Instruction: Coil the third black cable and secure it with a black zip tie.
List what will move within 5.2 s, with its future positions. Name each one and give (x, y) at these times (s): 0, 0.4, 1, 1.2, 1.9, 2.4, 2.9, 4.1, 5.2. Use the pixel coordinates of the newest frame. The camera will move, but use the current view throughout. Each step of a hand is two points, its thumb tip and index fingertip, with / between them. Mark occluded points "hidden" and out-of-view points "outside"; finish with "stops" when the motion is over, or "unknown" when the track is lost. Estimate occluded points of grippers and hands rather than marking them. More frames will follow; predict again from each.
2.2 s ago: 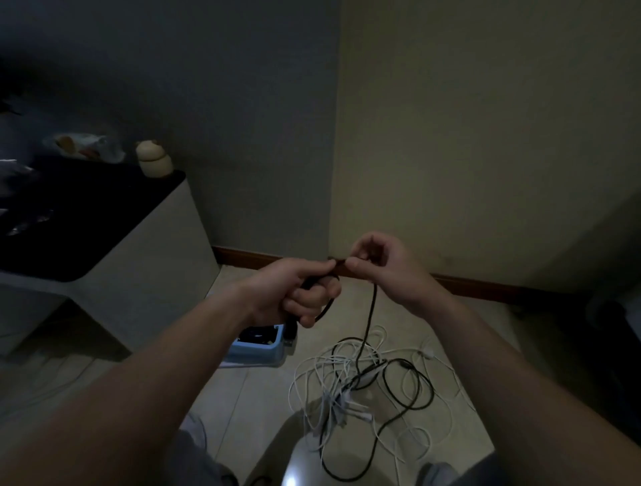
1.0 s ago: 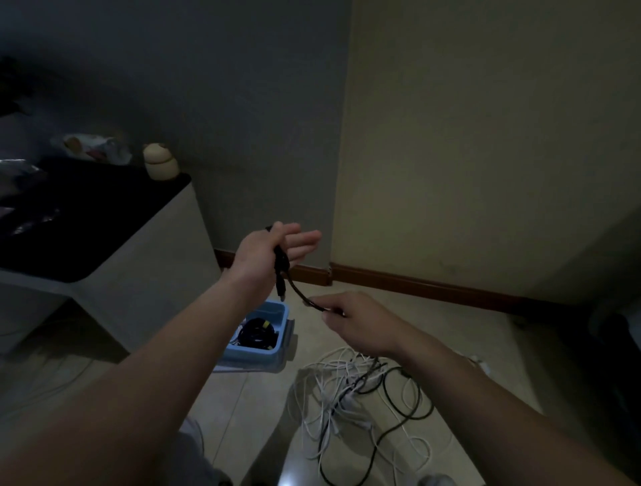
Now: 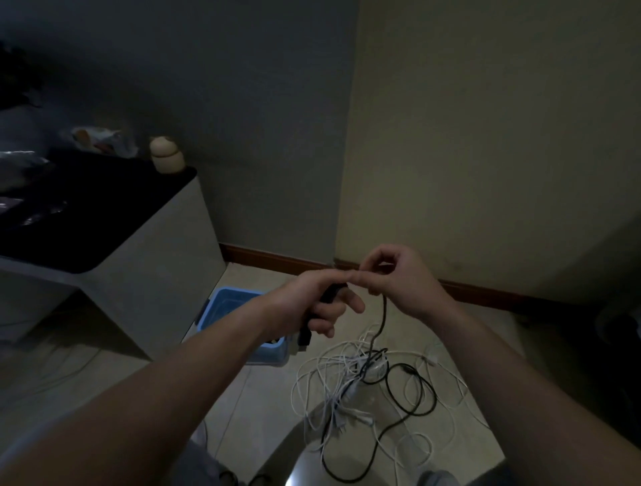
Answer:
black cable: (329, 295) (322, 272) (274, 248) (281, 253) (327, 299) (338, 289) (315, 265) (328, 297) (315, 261)
left hand: (356, 271)/(361, 311) (324, 234)/(323, 249) (255, 210)/(283, 210) (269, 216)/(292, 219) (334, 249)/(358, 302) (351, 262)/(358, 293) (308, 222)/(319, 243) (340, 260)/(341, 309) (302, 224)/(313, 236)
right hand: (347, 276)/(364, 274) (346, 260)/(358, 295) (331, 293)/(308, 280) (327, 295)/(304, 285) (324, 285)/(348, 272) (364, 258)/(369, 262) (335, 282)/(324, 289) (326, 291)/(365, 291) (347, 288)/(341, 289)

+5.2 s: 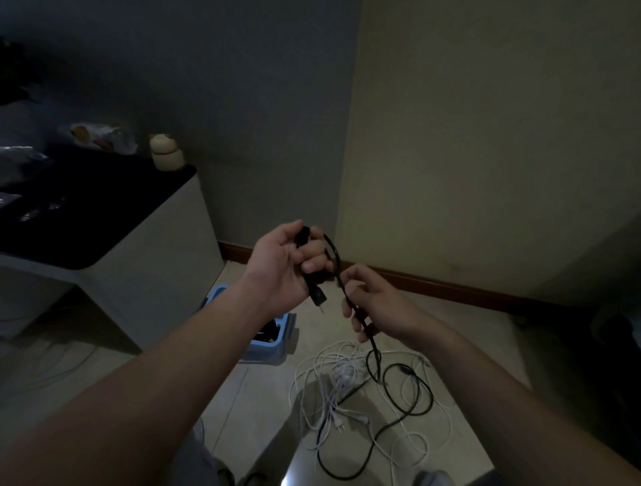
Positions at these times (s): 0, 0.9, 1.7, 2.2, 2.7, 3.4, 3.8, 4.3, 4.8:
black cable: (314, 261) (312, 276) (336, 282) (307, 259) (278, 251) (317, 281) (329, 286) (332, 272) (306, 262)
left hand: (303, 224)/(313, 236) (316, 241)/(321, 271) (348, 255)/(347, 285) (293, 215)/(309, 234) (265, 207)/(280, 220) (327, 236)/(339, 291) (352, 253)/(349, 296) (339, 244)/(330, 264) (308, 226)/(313, 234)
right hand: (346, 288)/(340, 289) (330, 298)/(315, 297) (367, 258)/(370, 268) (340, 286)/(327, 275) (325, 312)/(307, 299) (348, 272)/(339, 276) (353, 261)/(357, 262) (355, 267)/(360, 276) (330, 288)/(318, 266)

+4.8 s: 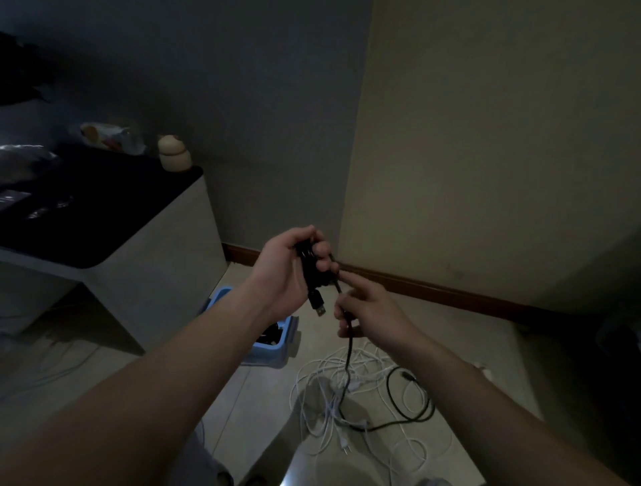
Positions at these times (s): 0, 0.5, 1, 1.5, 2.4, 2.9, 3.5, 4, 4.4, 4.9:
black cable: (312, 266) (285, 252) (319, 289) (339, 301) (294, 250) (310, 248) (332, 289) (334, 273) (312, 264) (308, 270)
left hand: (316, 230)/(321, 238) (284, 223)/(290, 226) (337, 270)/(339, 296) (363, 286)/(366, 307) (280, 210)/(296, 222) (328, 245)/(327, 281) (360, 269)/(343, 300) (339, 234)/(332, 266) (308, 227)/(312, 237) (322, 246)/(332, 281)
right hand: (336, 292)/(324, 270) (326, 320)/(308, 310) (341, 281)/(332, 280) (362, 270)/(366, 269) (339, 301)/(328, 284) (330, 292)/(346, 311) (349, 274)/(372, 276) (362, 265)/(360, 272) (340, 286)/(321, 282) (319, 309)/(307, 308)

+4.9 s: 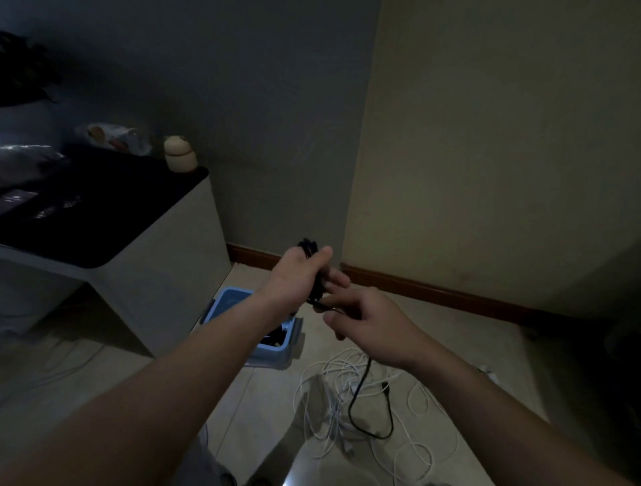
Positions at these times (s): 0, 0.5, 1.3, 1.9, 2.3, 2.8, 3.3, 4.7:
black cable: (314, 273) (342, 295) (347, 277) (302, 253) (329, 278) (350, 289) (344, 264) (352, 293)
left hand: (329, 248)/(338, 283) (355, 256)/(357, 301) (344, 246)/(346, 269) (280, 208)/(307, 228) (335, 236)/(346, 270) (367, 257)/(362, 302) (335, 222)/(341, 254) (382, 257)/(366, 299)
right hand: (326, 312)/(313, 310) (361, 283)/(364, 277) (375, 270)/(375, 278) (342, 308)/(325, 297) (337, 289)/(364, 291) (375, 263)/(384, 270) (382, 260)/(375, 277) (367, 263)/(393, 271)

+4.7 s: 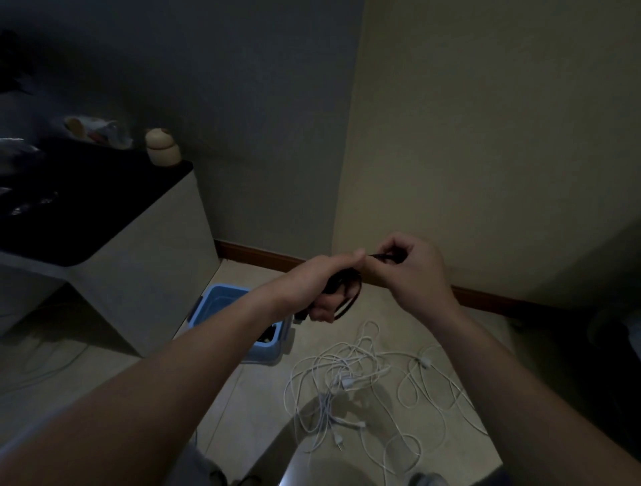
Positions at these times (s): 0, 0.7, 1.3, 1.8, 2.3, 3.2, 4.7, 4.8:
black cable: (337, 287) (334, 283) (326, 282) (323, 286) (304, 316) (258, 409) (267, 301) (271, 297)
black zip tie: hidden hidden hidden hidden hidden outside (290, 320) (295, 313)
left hand: (367, 250)/(351, 293) (346, 241)/(339, 281) (331, 238)/(340, 272) (317, 249)/(330, 270) (318, 267)/(318, 286) (271, 394)/(247, 414) (272, 258)/(270, 296) (276, 252)/(278, 286)
right hand: (352, 256)/(378, 264) (354, 241)/(334, 270) (353, 244)/(335, 273) (345, 247)/(334, 264) (325, 267)/(309, 290) (286, 453)/(278, 445) (293, 306)/(297, 333) (297, 293)/(304, 328)

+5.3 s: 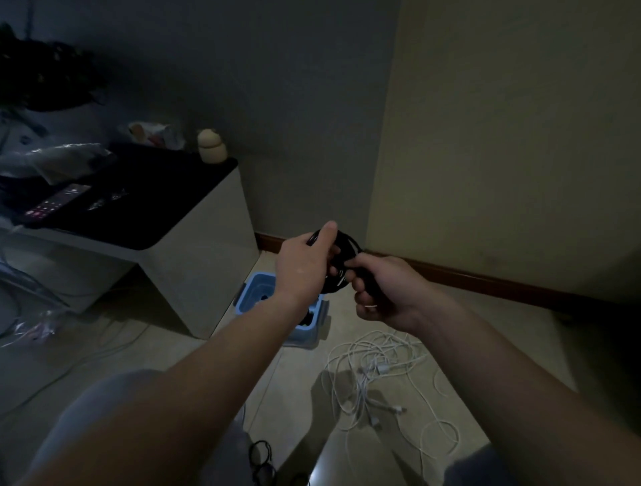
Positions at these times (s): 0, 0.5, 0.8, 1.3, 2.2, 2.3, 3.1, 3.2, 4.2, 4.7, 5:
black cable: (338, 261) (341, 264) (342, 268) (349, 261) (347, 284) (346, 289) (352, 325) (355, 327) (345, 333) (345, 332) (347, 328)
black zip tie: (344, 263) (343, 262) (347, 260) (347, 260) (347, 261) (346, 264) (354, 289) (355, 289) (359, 290) (363, 298) (363, 299)
left hand: (332, 222)/(337, 255) (339, 230)/(342, 261) (341, 234)/(342, 265) (362, 252)/(349, 251) (339, 267)/(349, 258) (338, 265)/(348, 259) (355, 292)/(359, 286) (356, 293)/(359, 289) (359, 292)/(351, 291) (359, 292)/(358, 291) (359, 294)/(358, 293)
right hand: (343, 264)/(349, 278) (342, 266)/(343, 276) (343, 261)/(343, 267) (360, 230)/(370, 263) (351, 260)/(362, 270) (349, 268)/(360, 278) (345, 302)/(382, 310) (352, 302)/(378, 321) (363, 304)/(351, 331) (370, 307)/(363, 318) (366, 302)/(366, 307)

